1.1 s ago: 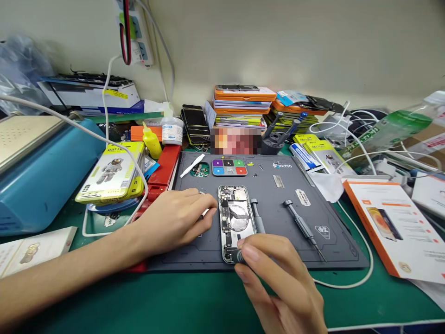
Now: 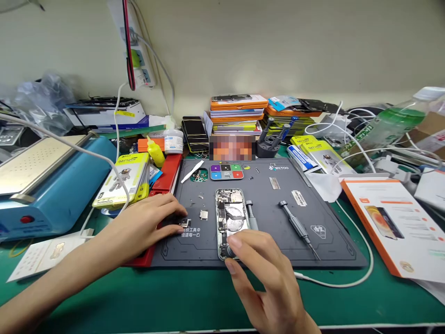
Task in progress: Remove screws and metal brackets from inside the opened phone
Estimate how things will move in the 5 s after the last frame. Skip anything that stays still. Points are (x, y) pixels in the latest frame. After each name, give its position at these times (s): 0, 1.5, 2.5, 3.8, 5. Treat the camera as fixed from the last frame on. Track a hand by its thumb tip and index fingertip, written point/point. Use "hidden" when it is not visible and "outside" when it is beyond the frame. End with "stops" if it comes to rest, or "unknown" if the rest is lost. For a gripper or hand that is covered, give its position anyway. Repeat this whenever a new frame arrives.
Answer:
gray precision screwdriver: (232, 250) (234, 249) (233, 247) (297, 233) (292, 236)
small black and silver phone component: (185, 223) (196, 239) (192, 238) (206, 252) (239, 252)
left hand: (182, 224)/(184, 216) (196, 226)/(197, 229) (182, 215)/(193, 219) (203, 256)/(214, 250) (245, 254)/(248, 250)
right hand: (239, 257)/(231, 241) (240, 258)/(236, 236) (238, 254)/(235, 234) (295, 238)/(319, 209) (281, 248)/(305, 220)

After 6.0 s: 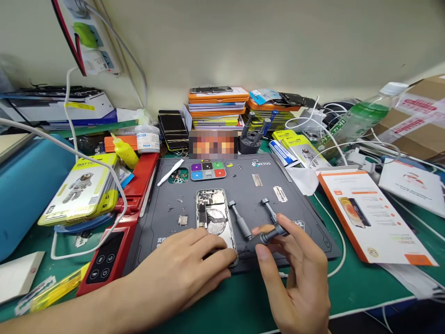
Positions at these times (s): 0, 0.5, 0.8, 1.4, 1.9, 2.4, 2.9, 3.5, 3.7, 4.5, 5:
gray precision screwdriver: (271, 235) (266, 235) (264, 236) (237, 239) (186, 238) (195, 236) (235, 228) (244, 240) (239, 240) (245, 242) (247, 241)
small black and silver phone component: (223, 256) (222, 255) (221, 254) (212, 257) (212, 257) (212, 256) (212, 256) (217, 255) stops
left hand: (225, 267)/(233, 259) (218, 269)/(229, 259) (217, 271)/(228, 257) (222, 290)/(222, 260) (217, 290)/(204, 288) (215, 290)/(207, 286) (216, 281)/(223, 257) (219, 278)/(222, 265) (218, 272)/(220, 265) (219, 275)/(221, 259) (219, 275)/(221, 259)
right hand: (261, 248)/(283, 218) (260, 246)/(278, 216) (258, 240)/(276, 211) (235, 246)/(246, 232) (195, 242)/(188, 243) (202, 241)/(198, 235) (236, 233)/(254, 209) (251, 239)/(258, 210) (247, 241)/(253, 211) (252, 238)/(259, 210) (254, 236)/(263, 209)

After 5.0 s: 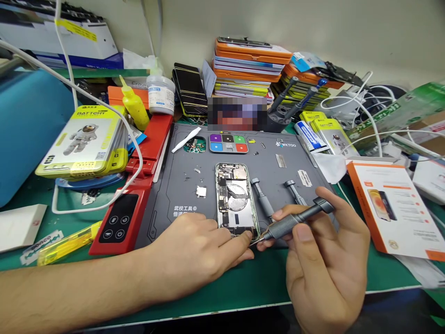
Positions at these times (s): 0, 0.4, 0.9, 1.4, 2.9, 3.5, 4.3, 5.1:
left hand: (252, 252)/(249, 236) (252, 251)/(249, 237) (248, 248)/(250, 238) (250, 249)/(249, 240) (249, 249)/(247, 240) (251, 247)/(248, 238) (249, 249)/(248, 236) (252, 243)/(248, 236)
right hand: (302, 218)/(319, 189) (299, 218)/(314, 187) (295, 217)/(316, 188) (294, 216)/(314, 186) (295, 217)/(317, 186) (296, 218)/(317, 187) (299, 218)/(322, 189) (284, 223)/(319, 191)

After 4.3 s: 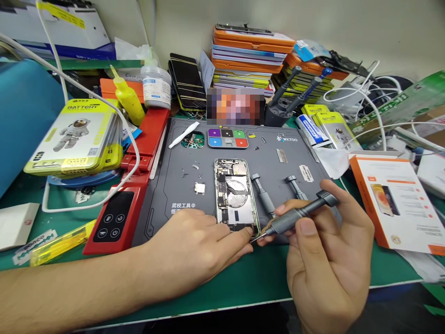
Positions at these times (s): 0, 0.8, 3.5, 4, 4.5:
left hand: (250, 247)/(248, 233) (252, 240)/(249, 233) (247, 240)/(252, 230) (253, 246)/(257, 234) (248, 244)/(255, 237)
right hand: (302, 215)/(326, 184) (286, 220)/(325, 186) unknown

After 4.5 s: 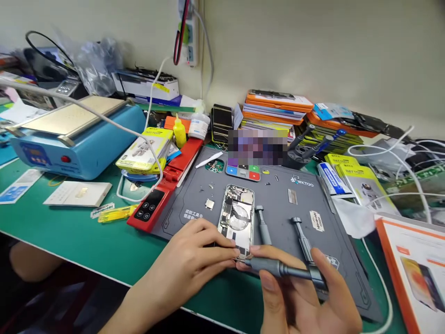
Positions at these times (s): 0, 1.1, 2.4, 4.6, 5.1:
small black and silver phone component: hidden (239, 251) (239, 250) (230, 244) (231, 244)
left hand: (235, 261)/(243, 259) (232, 261)/(243, 258) (232, 262)/(241, 255) (222, 247)/(229, 246) (223, 250)/(226, 246)

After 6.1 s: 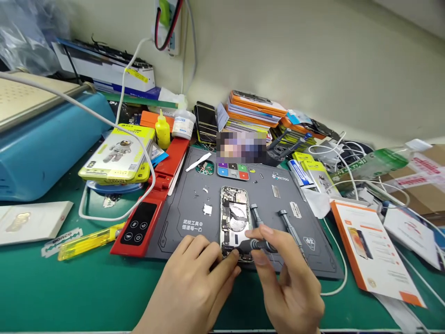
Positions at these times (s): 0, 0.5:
right hand: (256, 253)/(262, 235) (255, 156)/(256, 145)

